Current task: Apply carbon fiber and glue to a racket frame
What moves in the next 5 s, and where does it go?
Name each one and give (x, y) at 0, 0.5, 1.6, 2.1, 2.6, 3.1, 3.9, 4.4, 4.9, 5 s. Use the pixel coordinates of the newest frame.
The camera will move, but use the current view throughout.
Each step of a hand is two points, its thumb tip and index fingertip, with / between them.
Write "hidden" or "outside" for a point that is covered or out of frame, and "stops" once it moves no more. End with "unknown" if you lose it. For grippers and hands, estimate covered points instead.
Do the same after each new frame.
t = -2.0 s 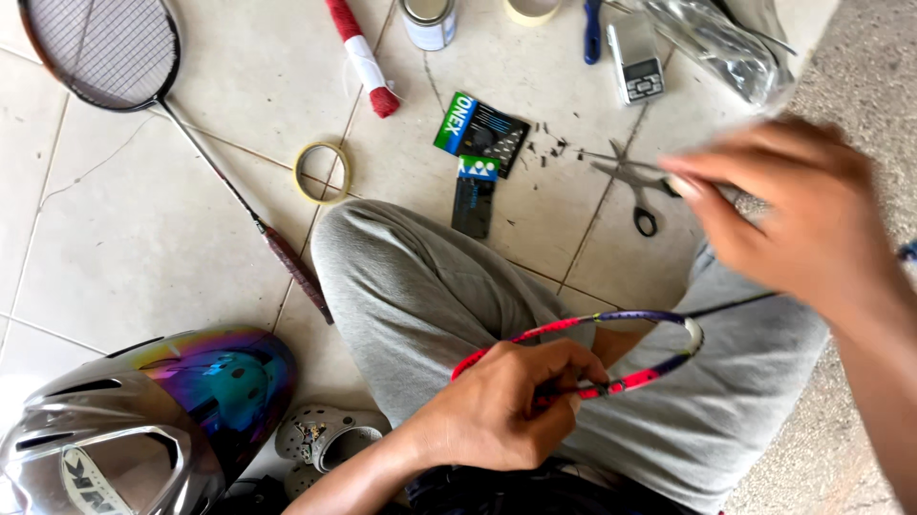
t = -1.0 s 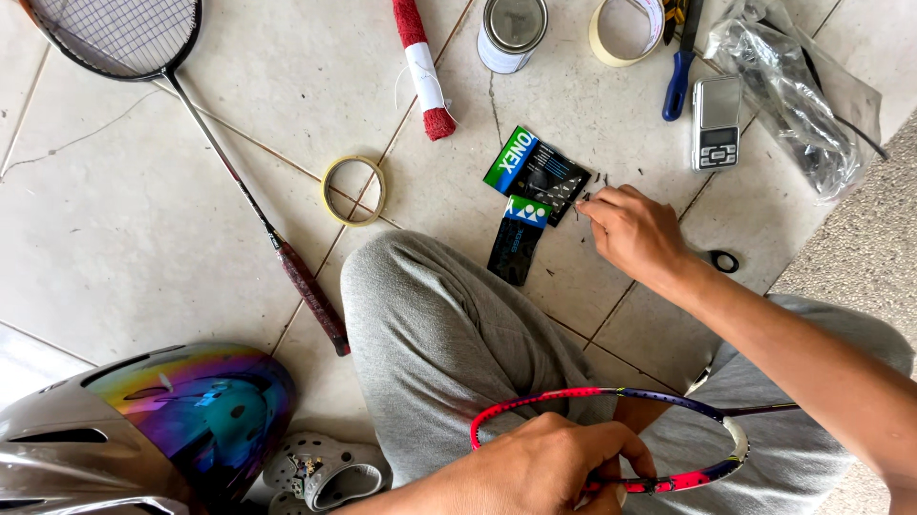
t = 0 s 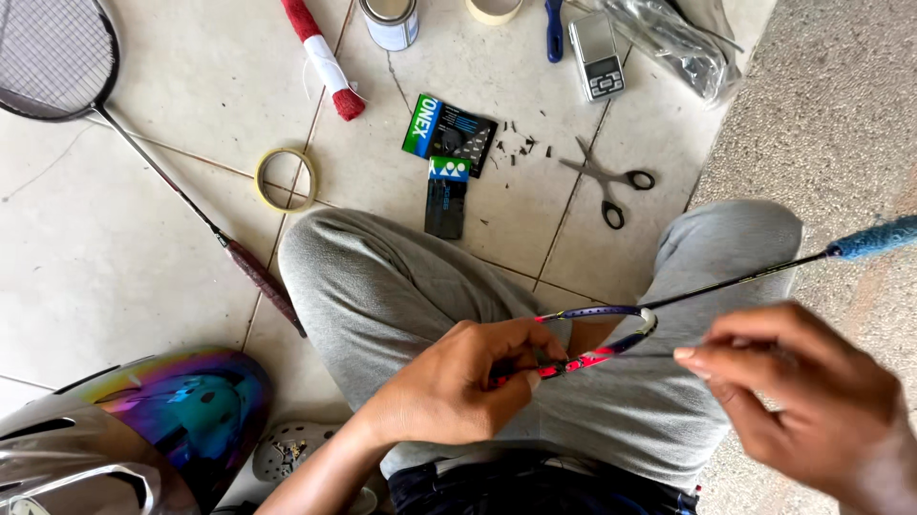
pink and purple unstrung badminton racket with blue grip: (642, 309) (646, 313) (635, 312) (628, 314) (627, 311) (626, 312) stops
thin metal awl: (673, 356) (646, 377) (636, 376) (632, 380) (636, 376) (633, 373) (641, 370) (637, 374) stops
left hand: (523, 378)/(554, 371) (528, 383)/(560, 376) (523, 386)/(554, 375) (517, 387)/(553, 377) (520, 388)/(556, 380) (518, 391)/(556, 379) stops
right hand: (696, 359)/(684, 352) (678, 376)/(645, 376) (681, 372)/(641, 373) (672, 373)/(640, 377) (680, 368)/(640, 370) (671, 364)/(634, 366) (674, 374)/(642, 359) (677, 380)/(636, 365) (663, 385)/(632, 366) (659, 392)/(638, 370)

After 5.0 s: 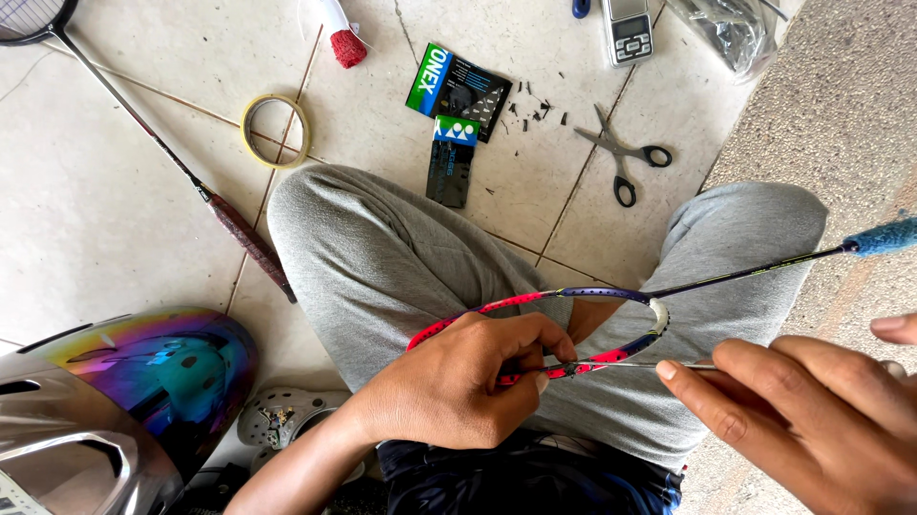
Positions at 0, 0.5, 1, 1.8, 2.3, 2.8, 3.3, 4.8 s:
pink and purple unstrung badminton racket with blue grip: (652, 298) (655, 298) (656, 297) (664, 301) (666, 301) (671, 303) (676, 307) (689, 304)
thin metal awl: (666, 366) (669, 369) (662, 381) (662, 387) (664, 386) (669, 382) (669, 386) (702, 327)
right hand: (692, 384)/(669, 359) (699, 377)/(672, 365) (721, 398)/(668, 383) (710, 406)/(666, 388) (714, 402)/(669, 387) (726, 405)/(675, 381) (721, 406)/(674, 386) (649, 347)/(645, 312)

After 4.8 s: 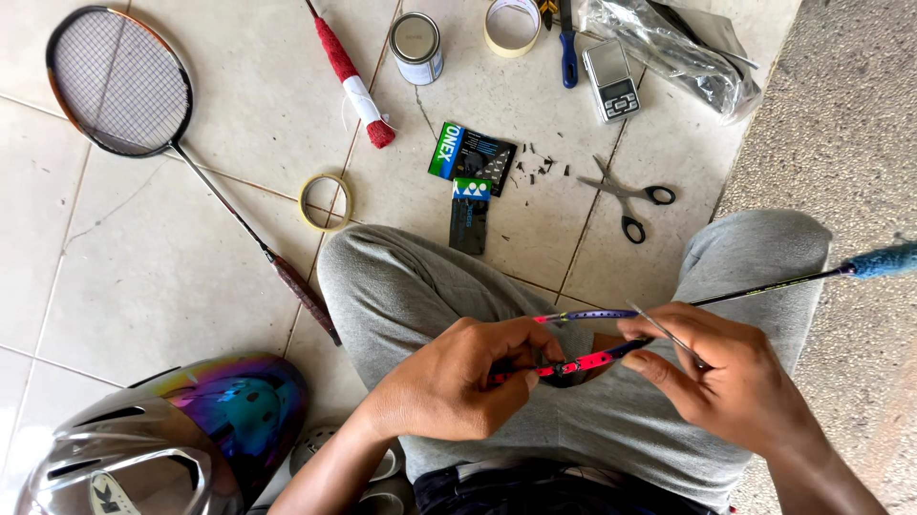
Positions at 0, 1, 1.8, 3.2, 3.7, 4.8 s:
pink and purple unstrung badminton racket with blue grip: (652, 318) (670, 243) (618, 192) (590, 174) (607, 150) (628, 151)
thin metal awl: (676, 340) (584, 317) (523, 182) (502, 184) (520, 194) (501, 321)
wide green, blue and black Yonex packet: (471, 156) (471, 156) (471, 156) (453, 141) (459, 133) (459, 133)
left hand: (522, 377)/(556, 374) (376, 203)/(443, 174) (342, 162)/(412, 141) (337, 182)/(407, 159) (338, 198)/(412, 171) (356, 214)/(425, 216)
right hand: (631, 362)/(626, 331) (563, 293)/(570, 283) (534, 194)/(518, 180) (506, 187)/(489, 183) (532, 203)/(522, 189) (505, 320)/(498, 334)

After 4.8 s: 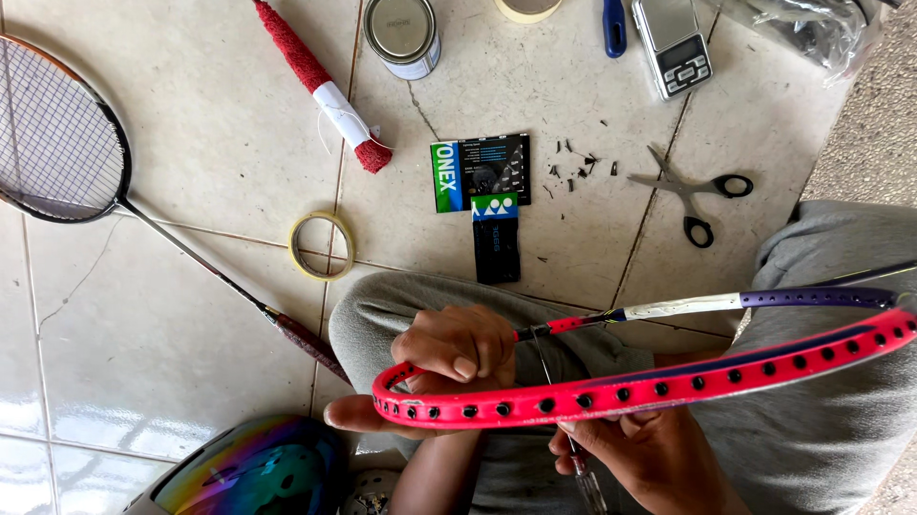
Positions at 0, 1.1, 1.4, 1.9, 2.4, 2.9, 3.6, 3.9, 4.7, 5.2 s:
pink and purple unstrung badminton racket with blue grip: (795, 296) (762, 256) (737, 236) (718, 223) (703, 218) (697, 214) (691, 208) (782, 224) (849, 377) (840, 387)
thin metal awl: (562, 415) (557, 396) (553, 398) (558, 400) (559, 399) (555, 397) (562, 404) (607, 419) stops
left hand: (372, 398)/(467, 376) (333, 378)/(456, 344) (338, 346)/(444, 313) (339, 328)/(445, 307) (338, 322)/(431, 290) (337, 319)/(432, 294) (326, 350)/(447, 350) (310, 402)/(473, 424) (361, 399)/(519, 435) (339, 427)/(508, 454)
right hand: (568, 418)/(560, 429) (562, 416)/(563, 411) (553, 415)/(560, 413) (561, 415)/(567, 418) (560, 415)/(572, 410) (561, 416)/(567, 413) (568, 416)/(577, 417) (606, 422)/(615, 424) (590, 444)/(595, 451) (591, 439)/(599, 464)

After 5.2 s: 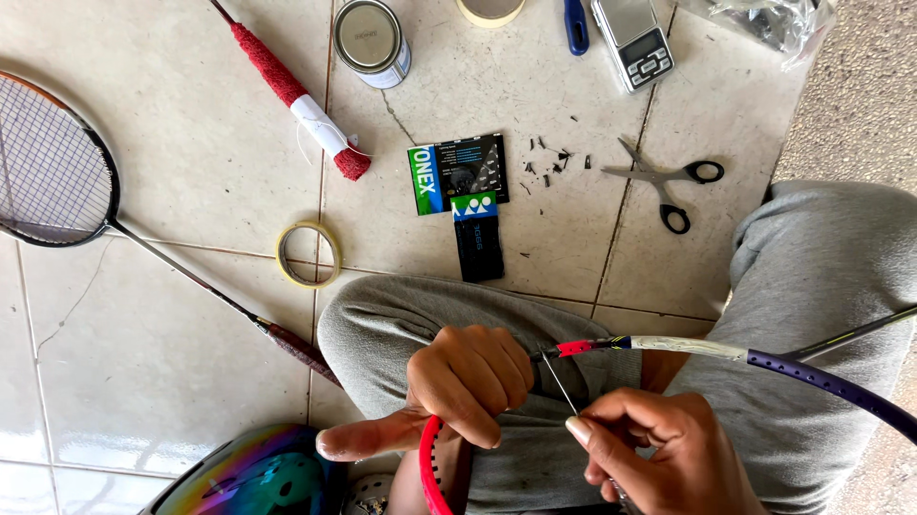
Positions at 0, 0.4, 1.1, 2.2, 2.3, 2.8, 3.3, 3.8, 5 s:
pink and purple unstrung badminton racket with blue grip: (782, 362) (780, 361) (794, 343) (696, 240) (704, 240) (727, 266) (797, 377) (788, 428) (742, 403)
thin metal awl: (576, 413) (590, 418) (569, 412) (533, 217) (525, 206) (538, 223) stops
left hand: (318, 430)/(483, 447) (321, 443)/(489, 446) (317, 411)/(478, 423) (342, 242)/(422, 228) (344, 244)/(427, 226) (353, 262)/(440, 255) outside/(533, 492) (635, 428)/(603, 398) (584, 345)/(539, 356)
right hand: (572, 431)/(582, 455) (592, 432)/(592, 458) (580, 443)/(567, 433) (536, 230)/(537, 216) (532, 220)/(532, 206) (668, 402)/(672, 360) (731, 463)/(667, 424) (683, 414)/(665, 400) (629, 337)/(616, 332)

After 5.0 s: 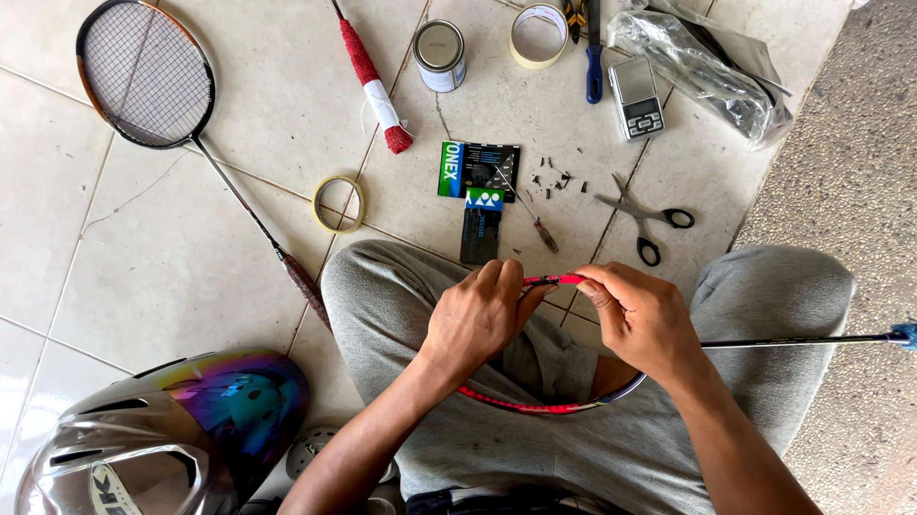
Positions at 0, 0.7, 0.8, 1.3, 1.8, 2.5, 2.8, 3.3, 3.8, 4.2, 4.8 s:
pink and purple unstrung badminton racket with blue grip: (659, 348) (663, 336) (666, 323) (671, 333) (680, 346) (682, 360) (676, 355) (672, 358) (672, 356) (664, 349) (649, 175)
left hand: (546, 288)/(509, 292) (575, 326)/(524, 321) (589, 343)/(531, 342) (626, 392)/(547, 393) (637, 387)/(559, 383) (583, 324)/(539, 307) (568, 313)/(546, 265) (568, 303)/(519, 298) (586, 310)/(525, 312) (608, 367)/(556, 286) (196, 274)/(208, 224)
right hand: (582, 281)/(573, 279) (590, 296)/(581, 297) (604, 321)/(591, 308) (639, 376)/(642, 340) (658, 395)/(641, 327) (624, 290)/(599, 260) (627, 266)/(600, 250) (629, 264)/(601, 248) (629, 273)/(599, 254) (637, 317)/(616, 272) (582, 314)/(527, 218)

